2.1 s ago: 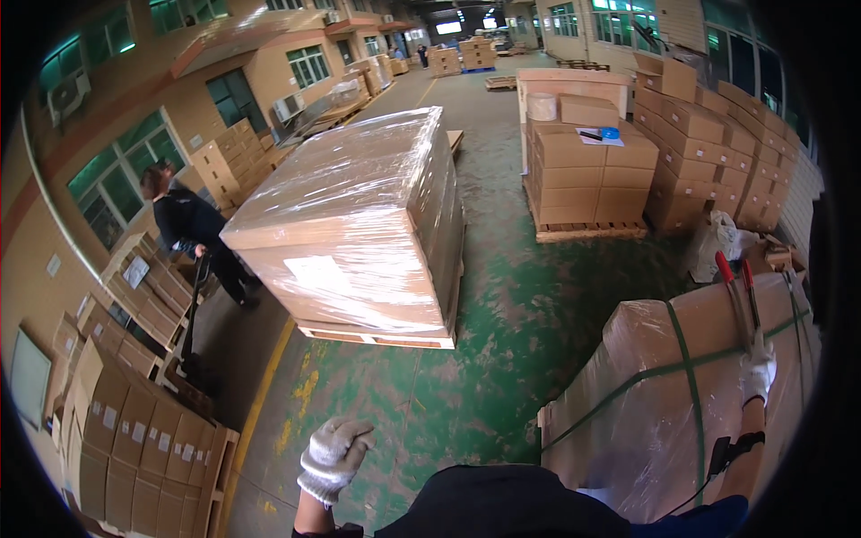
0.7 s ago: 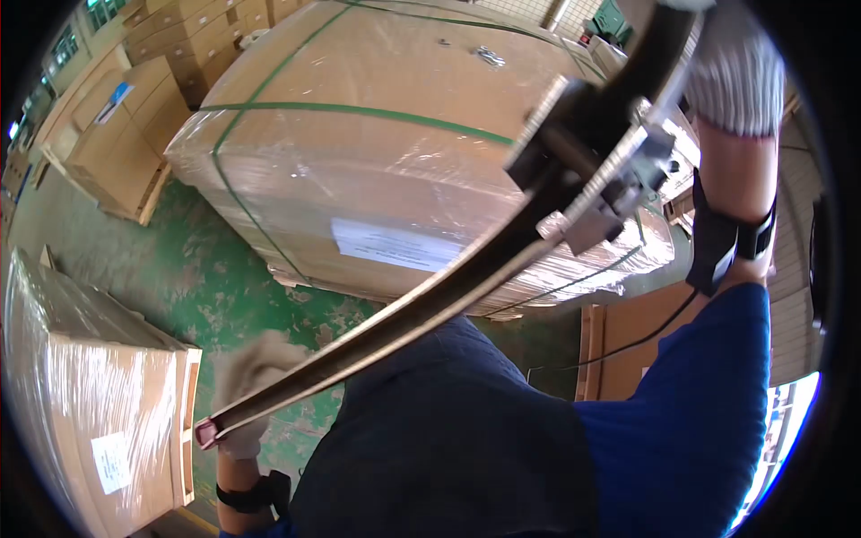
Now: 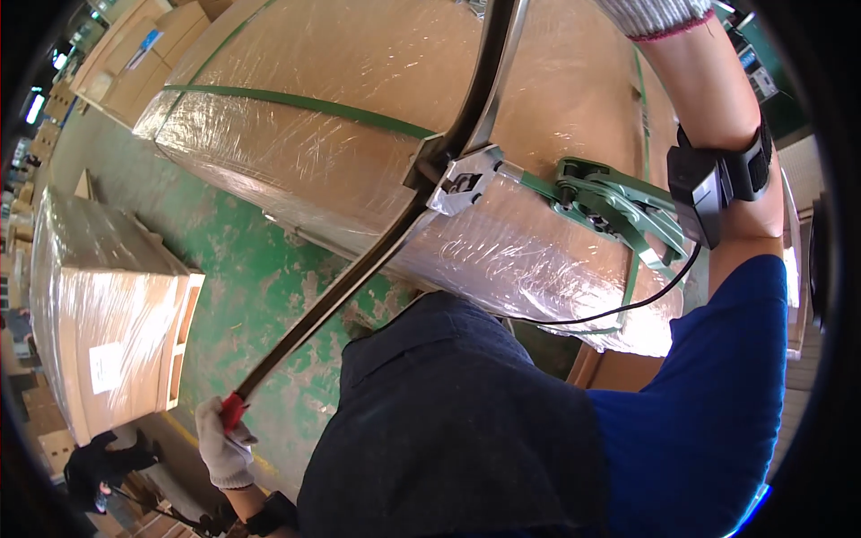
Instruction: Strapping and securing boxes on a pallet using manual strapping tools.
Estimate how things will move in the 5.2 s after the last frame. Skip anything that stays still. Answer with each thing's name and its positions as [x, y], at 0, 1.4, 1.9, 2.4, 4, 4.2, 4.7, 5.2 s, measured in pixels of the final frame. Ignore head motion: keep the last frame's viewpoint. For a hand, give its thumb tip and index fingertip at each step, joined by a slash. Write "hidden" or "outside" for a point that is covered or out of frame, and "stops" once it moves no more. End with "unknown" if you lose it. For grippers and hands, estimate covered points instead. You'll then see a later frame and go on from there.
red-handled strap crimping pliers: [444, 178] [500, 112] [454, 158] [216, 516] [444, 149] [408, 138] [505, 151] [491, 117]
left hand: [201, 412]/[209, 395] [204, 532]/[161, 502] unknown

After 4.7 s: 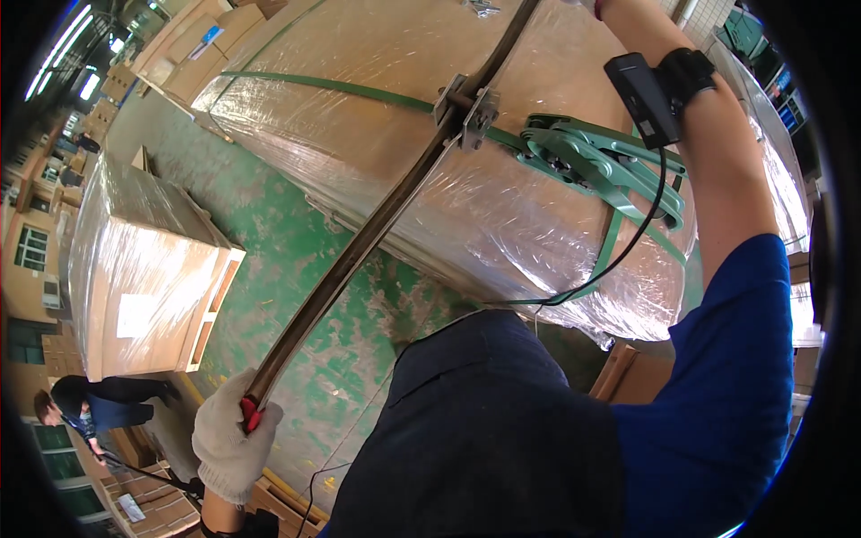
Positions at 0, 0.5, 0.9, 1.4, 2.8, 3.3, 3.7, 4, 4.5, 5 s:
red-handled strap crimping pliers: [457, 121] [458, 108] [431, 86] [339, 142] [435, 119] [447, 200] [481, 176] [505, 211] [586, 347] [661, 369]
left hand: [272, 412]/[249, 377] [241, 427]/[196, 372] [81, 405]/[52, 341] [26, 315]/[9, 223] [329, 354]/[309, 328] [419, 389]/[399, 361] [516, 371]/[500, 345] [528, 390]/[503, 362] [601, 495]/[590, 480] [696, 490]/[723, 467]

